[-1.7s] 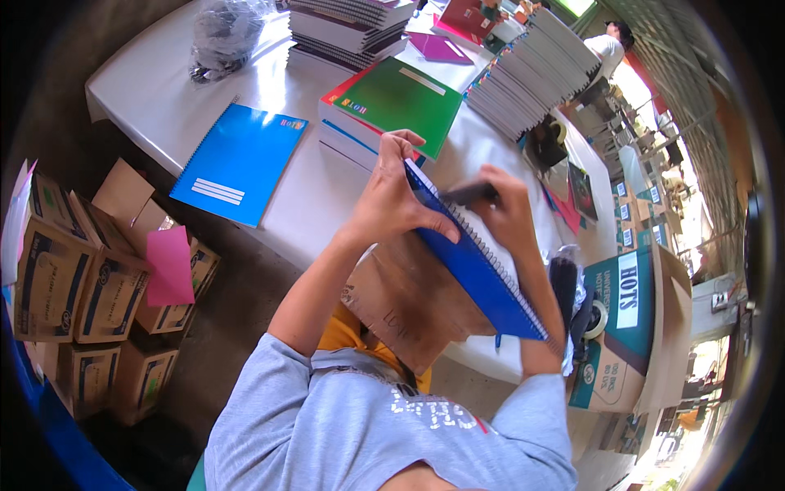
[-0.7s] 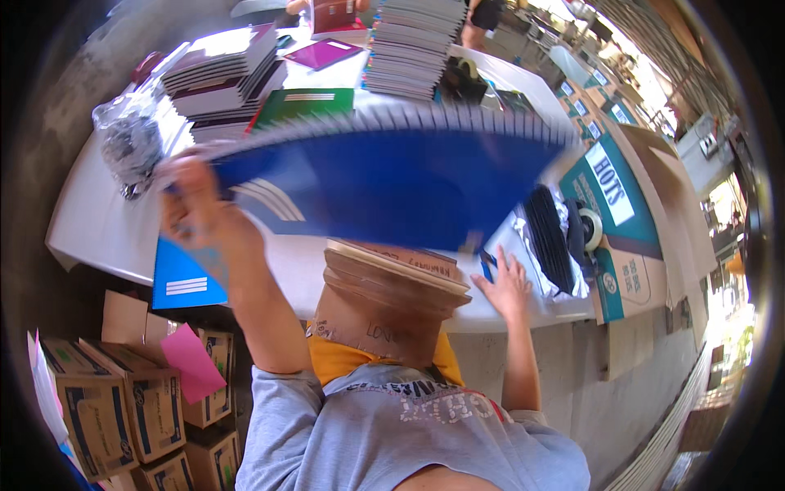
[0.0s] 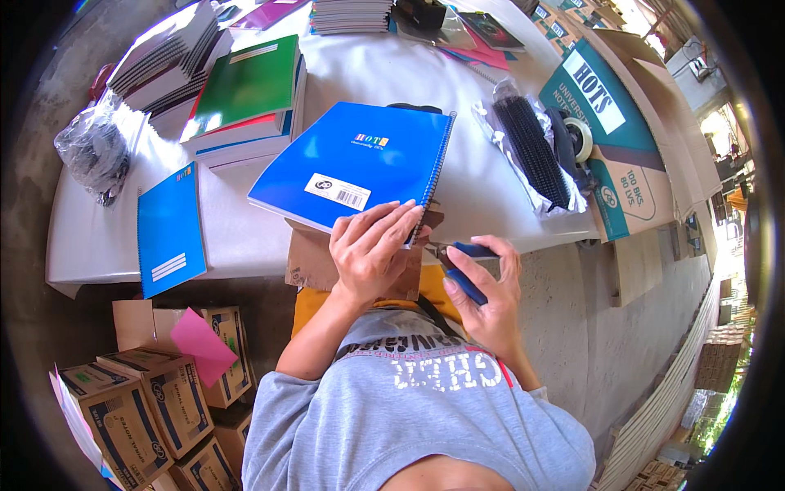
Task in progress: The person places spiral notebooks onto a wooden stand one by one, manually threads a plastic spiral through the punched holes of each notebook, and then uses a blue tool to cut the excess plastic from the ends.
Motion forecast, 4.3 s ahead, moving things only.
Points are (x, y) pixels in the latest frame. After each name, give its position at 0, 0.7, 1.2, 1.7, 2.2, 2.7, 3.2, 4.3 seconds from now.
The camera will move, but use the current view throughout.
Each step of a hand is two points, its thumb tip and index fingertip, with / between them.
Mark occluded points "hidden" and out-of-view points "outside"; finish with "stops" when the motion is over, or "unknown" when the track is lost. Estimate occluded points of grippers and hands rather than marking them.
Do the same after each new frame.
dark blue spiral notebook: (358, 166) (353, 161) (149, 196) (176, 234) (164, 231) stops
green notebook: (248, 83) (248, 83) (248, 83) (248, 83) (254, 86) (257, 41) (344, 214) (326, 76)
blue-handled cutters: (461, 264) (448, 270) (478, 212) stops
wooden stand: (325, 260) (325, 260) (325, 260) (329, 213) (344, 213) stops
left hand: (416, 230)/(417, 212) (384, 228)/(400, 210) (112, 286)/(113, 273) (141, 283)/(139, 291) (222, 125)/(201, 130) (202, 130)/(148, 120) (299, 227)/(292, 213) (280, 155)/(266, 138)
right hand: (448, 286)/(451, 255) (445, 286)/(440, 248) (437, 210)/(446, 164) (417, 184)/(409, 147) (291, 78)/(305, 91) outside (444, 199)/(445, 174) (425, 114)/(434, 91)

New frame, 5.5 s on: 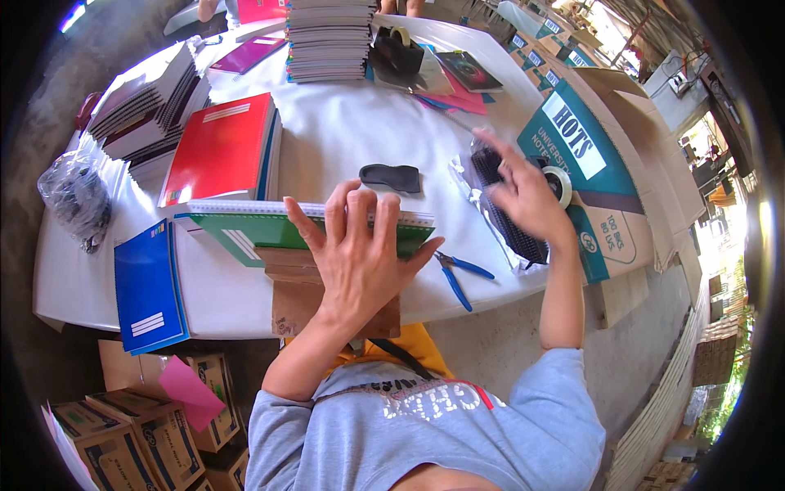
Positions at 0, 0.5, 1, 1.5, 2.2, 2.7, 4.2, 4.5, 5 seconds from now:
green notebook: (288, 231) (297, 229) (296, 225) (285, 234) (284, 235) (267, 232) (262, 240) (261, 242) (309, 236)
black rubber pad: (390, 178) (390, 178) (390, 178) (390, 178) (390, 178) (394, 178) (428, 223) (451, 209) (441, 204)
black plastic spiral coil: hidden (447, 213) (449, 226) (460, 215) (462, 231) (467, 273) (470, 271) (468, 264) (453, 257)
left hand: (433, 237)/(391, 210) (427, 237)/(402, 206) (431, 235)/(407, 188) (416, 230)/(392, 202) (413, 239)/(387, 211) (408, 269)/(388, 249) (414, 263)/(363, 203) (417, 261)/(349, 192) (363, 235)/(307, 209)
right hand: (499, 179)/(483, 138) (462, 213)/(451, 196) (456, 230)/(441, 231) (450, 226)/(440, 211) (452, 241)/(443, 222) (414, 187)/(396, 171) (413, 217)/(404, 216) (417, 217)/(406, 202) (403, 222)/(389, 213)

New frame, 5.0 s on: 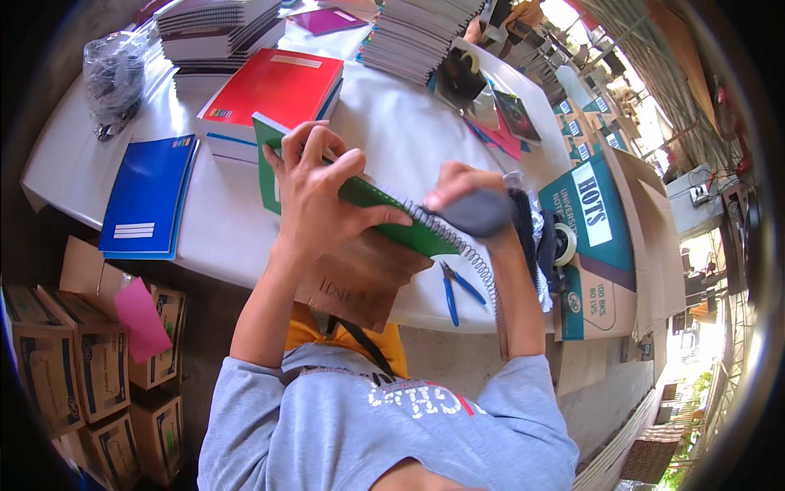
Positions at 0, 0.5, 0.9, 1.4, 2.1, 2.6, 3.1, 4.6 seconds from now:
green notebook: (353, 196) (359, 194) (355, 198) (359, 204) (365, 203) (361, 207) (349, 207) (355, 229)
black rubber pad: (476, 212) (425, 180) (438, 195) (379, 162) (355, 135) (335, 116) (306, 115) (458, 186)
black plastic spiral coil: (476, 260) (468, 241) (448, 234) (425, 216) (405, 200) (382, 194) (361, 193) (426, 268)
left hand: (400, 215)/(357, 172) (394, 220)/(358, 179) (400, 220)/(362, 156) (367, 205)/(320, 160) (347, 187)/(299, 144) (330, 179)/(265, 121) (318, 180)/(258, 124) (383, 287)/(402, 277)
right hand: (440, 216)/(434, 202) (411, 192)/(407, 183) (407, 192)/(397, 182) (379, 165)/(365, 149) (357, 141)/(340, 128) (345, 131)/(340, 115) (300, 134)/(293, 116) (439, 295)/(460, 274)

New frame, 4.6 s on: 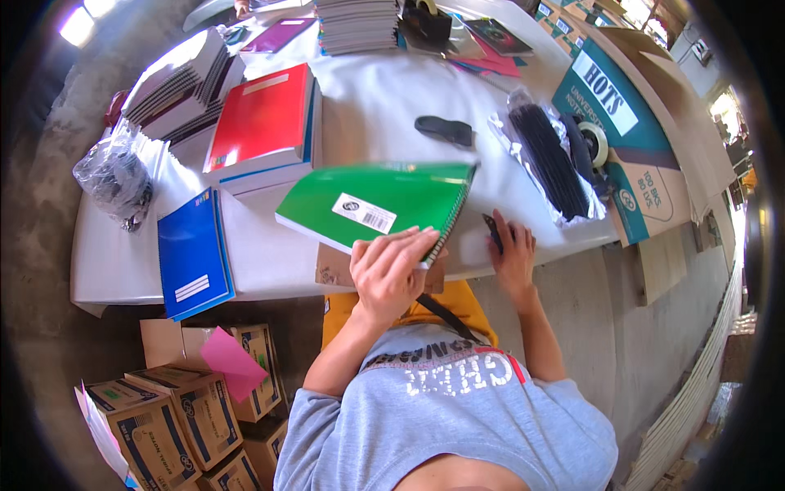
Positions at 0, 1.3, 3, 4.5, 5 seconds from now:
green notebook: (378, 205) (382, 183) (179, 278) stops
red notebook: (260, 119) (260, 119) (287, 111) (241, 89) (364, 237)
blue-handled cutters: (494, 232) (465, 299) (490, 196) stops
black plastic spiral coil: (451, 216) (460, 184) (150, 297) hidden hidden
left hand: (418, 249)/(429, 233) (437, 256)/(446, 241) (260, 178)/(245, 160) (190, 153)/(131, 144) (316, 253)/(297, 232)
right hand: (489, 238)/(502, 210) (458, 301)/(446, 289) (331, 94)/(325, 103) (308, 55)/(269, 3) (446, 236)/(414, 167)

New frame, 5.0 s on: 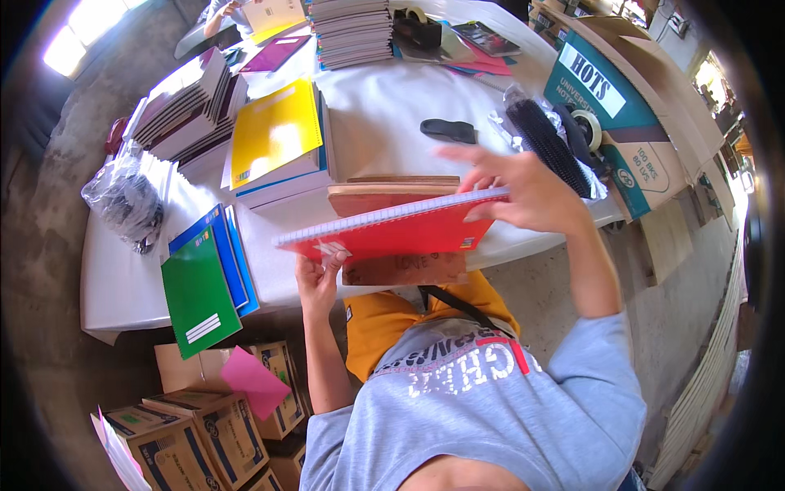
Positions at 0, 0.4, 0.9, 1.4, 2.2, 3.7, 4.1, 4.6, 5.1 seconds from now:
red notebook: (395, 231) (407, 227) (342, 126) (376, 156) (395, 133) (385, 139) (388, 138) (385, 143) (354, 149)
black plastic spiral coil: hidden hidden hidden hidden hidden (506, 163) (520, 168) (533, 165) (530, 169)
left hand: (344, 253)/(324, 234) (360, 255)/(347, 240) (320, 186)/(304, 162) (331, 221)/(318, 201) (492, 176)/(464, 136) (493, 176)/(460, 151) (480, 172)/(461, 132) (470, 178)/(455, 127) (466, 182)/(432, 161)
right hand: (474, 222)/(441, 159) (465, 242)/(473, 224) (470, 136)/(473, 102) (461, 187)/(454, 155) (542, 120)/(537, 107) (504, 157)/(489, 160) (506, 176)/(499, 170) (509, 168)/(502, 146) (484, 140)/(458, 117)

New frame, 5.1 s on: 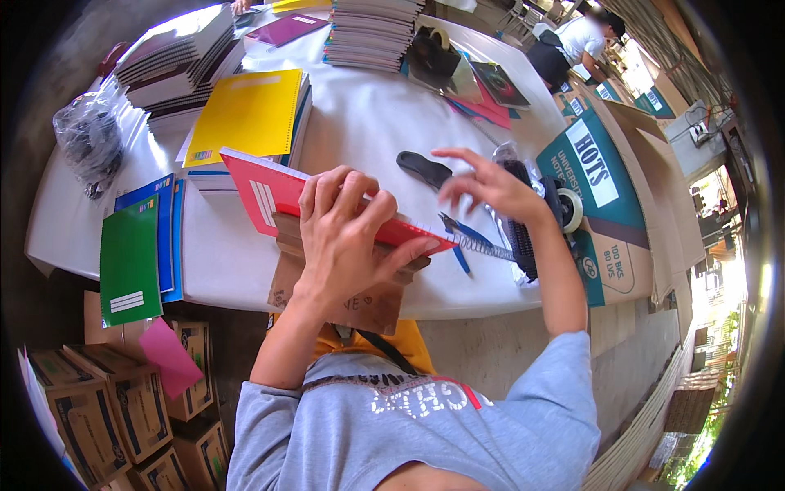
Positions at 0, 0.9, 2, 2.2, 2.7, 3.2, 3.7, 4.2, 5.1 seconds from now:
red notebook: (294, 196) (288, 198) (286, 194) (288, 192) (290, 192) (302, 198) (341, 201) (334, 207) (331, 213)
black rubber pad: (424, 169) (482, 225) (460, 232) (477, 258) (427, 192) (479, 181) (482, 182) (476, 221) (440, 186)
black plastic spiral coil: (493, 250) (500, 276) (491, 272) (501, 300) (488, 253) (482, 245) (486, 241) (465, 256) (454, 239)
left hand: (419, 242)/(389, 210) (439, 246)/(390, 226) (418, 248)/(385, 226) (416, 246)/(383, 224) (419, 240)/(391, 162) (419, 225)/(389, 143) (388, 211)/(333, 164) (391, 218)/(336, 184) (370, 215)/(325, 171)
right hand: (456, 196)/(436, 161) (458, 222)/(455, 223) (456, 230)/(453, 228) (460, 225)/(445, 225) (436, 205)/(433, 199) (439, 191)/(428, 180) (440, 183)/(435, 173) (433, 200)/(430, 200) (395, 168)/(392, 162)

